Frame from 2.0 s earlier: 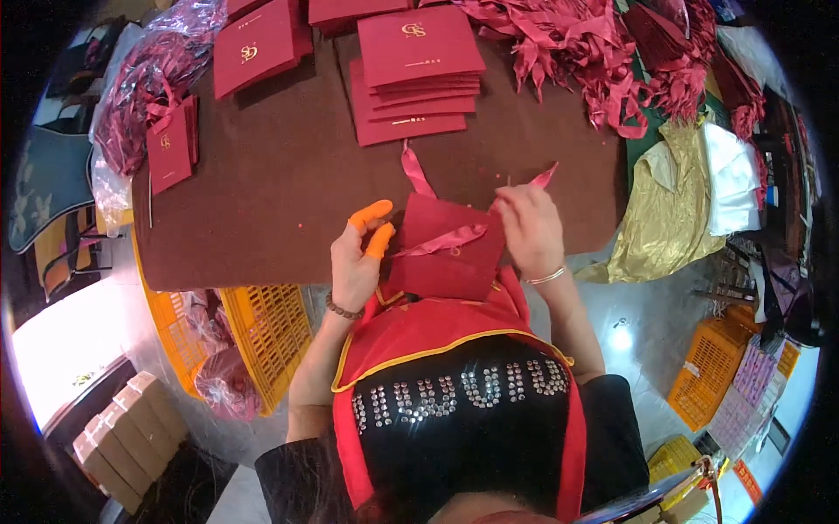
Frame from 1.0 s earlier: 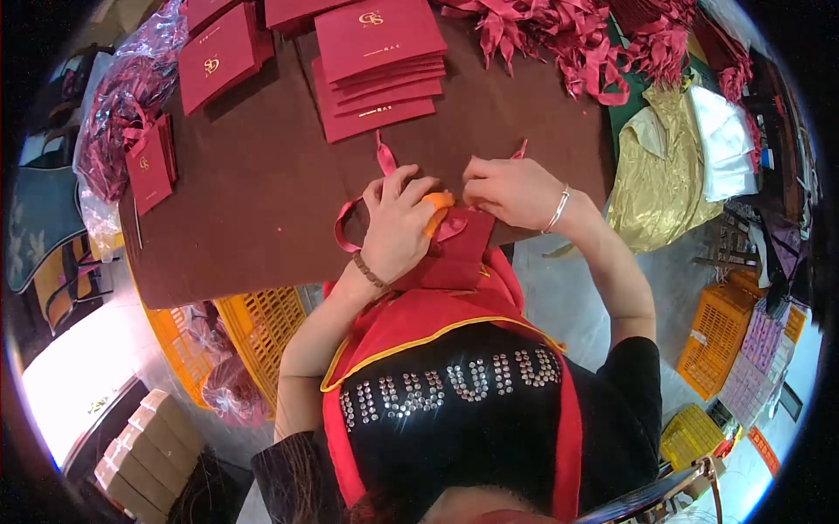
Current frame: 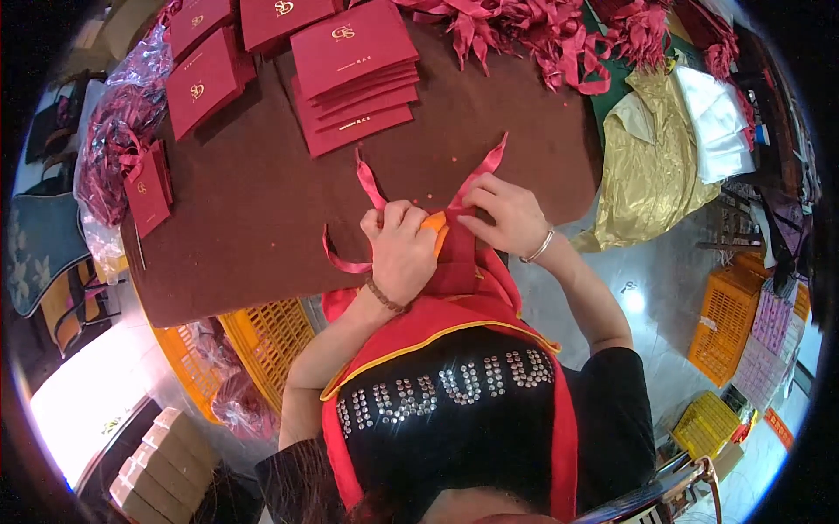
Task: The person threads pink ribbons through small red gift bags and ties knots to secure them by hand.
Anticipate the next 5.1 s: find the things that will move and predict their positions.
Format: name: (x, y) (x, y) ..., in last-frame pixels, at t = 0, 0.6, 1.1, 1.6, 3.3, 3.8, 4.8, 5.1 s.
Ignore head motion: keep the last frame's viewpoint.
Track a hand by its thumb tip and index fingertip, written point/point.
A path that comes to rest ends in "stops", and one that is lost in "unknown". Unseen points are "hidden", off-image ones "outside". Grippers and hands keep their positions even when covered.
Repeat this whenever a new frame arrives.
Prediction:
small red gift bag: (452, 255) (450, 259) (448, 258) (425, 250) (423, 254) stops
pink satin ribbon: (351, 265) (345, 269) (338, 271) (394, 241) (420, 239) stops
left hand: (439, 233)/(434, 223) (429, 257)/(441, 236) (425, 237)/(422, 224) (324, 230)/(318, 215) (393, 234)/(390, 224) (382, 237)/(379, 224) (400, 234)/(385, 217) (395, 235)/(379, 218)
right hand: (468, 219)/(471, 207) (462, 229)/(463, 214) (464, 224)/(463, 211) (473, 211)/(470, 202) (429, 217)/(424, 207) (429, 216)/(423, 206) (426, 224)/(420, 211) (428, 226)/(421, 215)

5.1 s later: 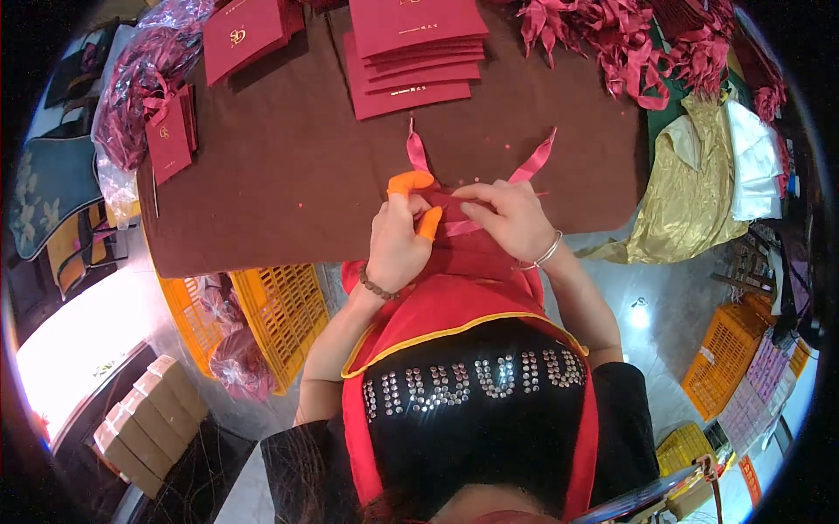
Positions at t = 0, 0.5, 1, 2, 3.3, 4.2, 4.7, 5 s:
small red gift bag: (459, 241) (456, 241) (459, 244) (441, 249) (433, 237) (436, 249) (421, 250) (421, 243)
pink satin ribbon: (459, 228) (459, 226) (458, 229) (419, 252) (430, 236) (421, 245) (407, 246) (421, 220)
left hand: (432, 213)/(418, 194) (422, 211)/(409, 183) (431, 213)/(418, 185) (423, 214)/(427, 211) (438, 174)/(438, 175) (450, 165)/(469, 156) (477, 219)/(470, 202) (459, 138)/(452, 140)
right hand: (469, 210)/(463, 197) (475, 196)/(464, 187) (465, 214)/(460, 197) (460, 227)/(453, 215) (443, 231)/(446, 217) (466, 252)/(482, 223) (447, 258)/(457, 242) (458, 255)/(455, 238)

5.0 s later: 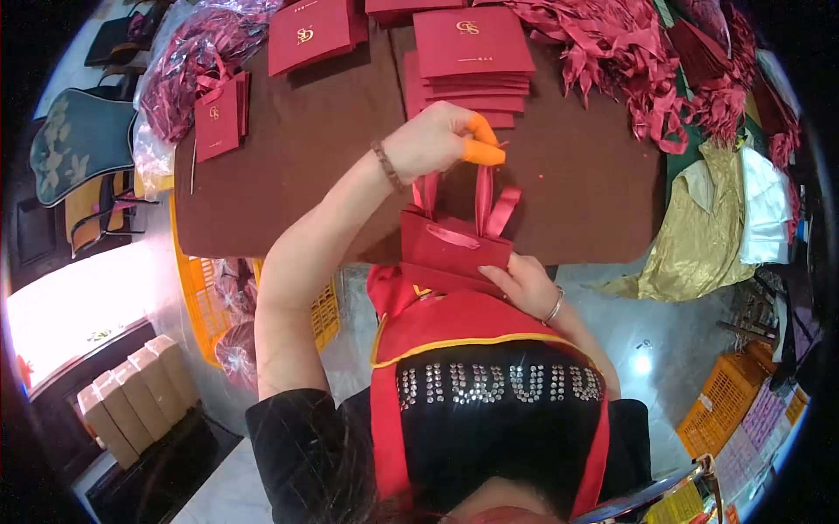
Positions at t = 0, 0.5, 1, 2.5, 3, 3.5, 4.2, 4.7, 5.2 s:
small red gift bag: (452, 255) (470, 224) (442, 213) (214, 120) stops
pink satin ribbon: (452, 236) (487, 193) (483, 189) (215, 87) stops
small red gift bag: (472, 42) (472, 42) (472, 42) (472, 42) (461, 48) (508, 138) (522, 151) (501, 137) (500, 141)
pink satin ribbon: hidden hidden hidden hidden hidden hidden (537, 124) (468, 170) (492, 180)
left hand: (500, 162)/(493, 163) (404, 127)/(414, 99) (407, 217)/(408, 160) (388, 81)/(380, 67) (419, 79)/(399, 60) (470, 102)/(476, 72) (513, 144)/(511, 138) (452, 167)/(473, 171) (394, 184)/(399, 183)
right hand: (484, 271)/(482, 255) (506, 239)/(493, 220) (505, 211)/(499, 192) (522, 165)/(516, 154) (533, 188)/(527, 175) (527, 180)/(535, 152) (580, 138)/(558, 104) (505, 179)/(495, 164) (576, 173)/(573, 170)

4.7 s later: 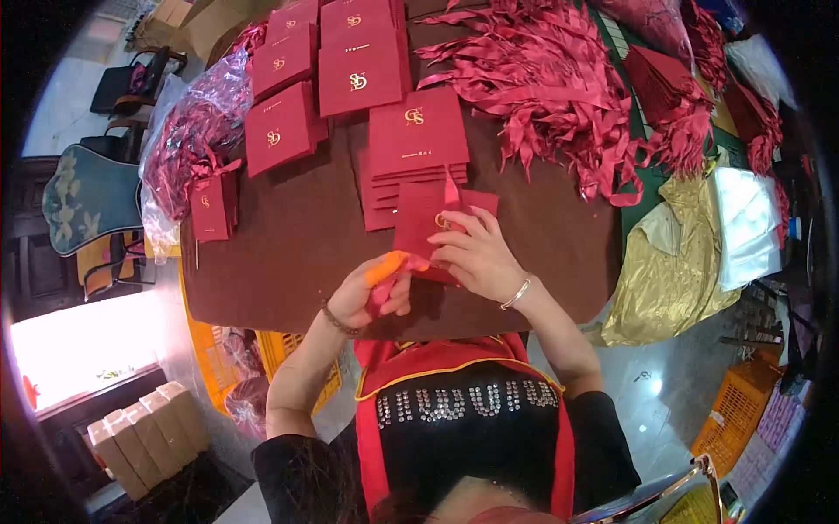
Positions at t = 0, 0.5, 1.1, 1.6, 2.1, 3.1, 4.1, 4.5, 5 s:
small red gift bag: (439, 231) (441, 232) (441, 232) (441, 232) (441, 232) (441, 232) (441, 262) (440, 268) (435, 267)
pink satin ribbon: (414, 262) (442, 265) (432, 252) (424, 249) (428, 277) (357, 282) (354, 291) (355, 291) (361, 288)
left hand: (397, 265)/(417, 264) (360, 273)/(365, 270) (355, 275)/(363, 251) (330, 261)/(335, 247) (320, 256)/(327, 248) (445, 255)/(448, 231) (435, 241)/(432, 237) (441, 245)/(436, 242) (456, 256)/(450, 252)
right hand: (452, 264)/(440, 252) (519, 249)/(519, 244) (537, 265)/(529, 242) (515, 277)/(506, 251) (523, 267)/(517, 254) (458, 247)/(450, 240) (464, 249)/(470, 220) (480, 266)/(482, 247) (480, 262)/(485, 251)

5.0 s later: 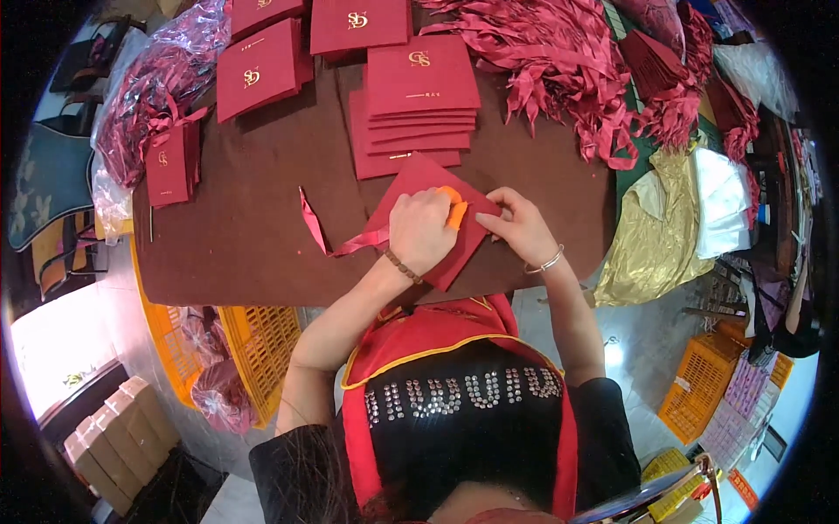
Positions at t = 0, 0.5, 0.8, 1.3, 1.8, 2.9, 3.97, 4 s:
small red gift bag: (433, 221) (436, 225) (436, 232) (443, 272) (435, 289) (433, 278) (441, 271) (439, 271)
pink satin ribbon: (349, 246) (354, 246) (360, 246) (396, 289) (393, 292) (429, 287) (432, 264) (432, 262)
left hand: (456, 209)/(450, 205) (458, 211)/(454, 206) (462, 219)/(458, 213) (450, 250)/(448, 247) (453, 262)/(454, 256) (362, 276)/(367, 256) (365, 280)/(376, 276) (365, 280)/(376, 274)
right hand: (479, 217)/(482, 206) (477, 220)/(481, 202) (476, 226)/(478, 213) (479, 270)/(473, 258) (475, 275)/(472, 264) (480, 266)/(479, 255) (484, 264)/(486, 244) (479, 268)/(479, 248)

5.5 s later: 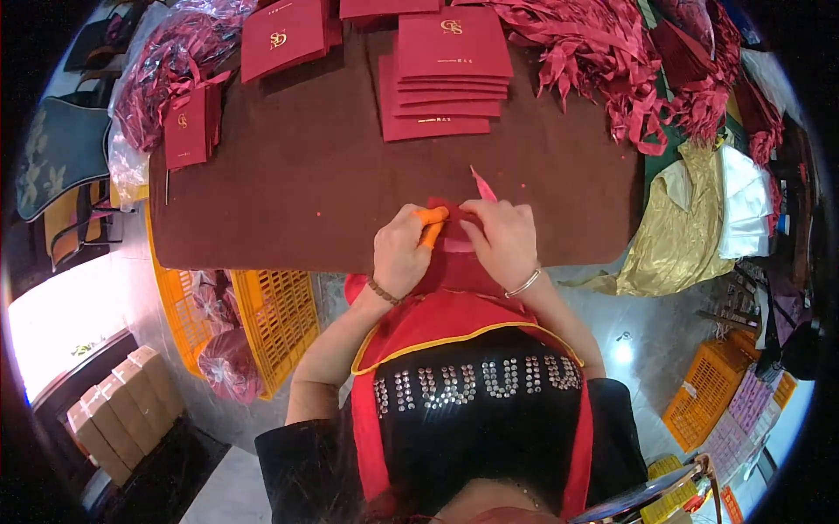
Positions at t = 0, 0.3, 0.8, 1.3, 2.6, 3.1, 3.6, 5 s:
small red gift bag: (455, 246) (460, 249) (464, 252) (467, 255) (445, 264) (444, 263) (461, 265) (447, 229)
pink satin ribbon: (456, 245) (458, 248) (464, 254) (471, 262) (442, 269) (454, 266) (463, 275) (484, 177)
left hand: (432, 225)/(437, 213) (435, 224)/(436, 212) (441, 225)/(440, 219) (450, 230)/(446, 225) (443, 249)/(439, 246) (460, 186)/(467, 191) (484, 182)/(481, 193) (452, 202)/(474, 189)
right hand: (467, 225)/(468, 206) (473, 216)/(472, 201) (471, 223)/(471, 210) (473, 227)/(472, 219) (458, 262)/(462, 257) (459, 254)/(461, 249) (505, 251)/(503, 231) (472, 228)/(503, 174)

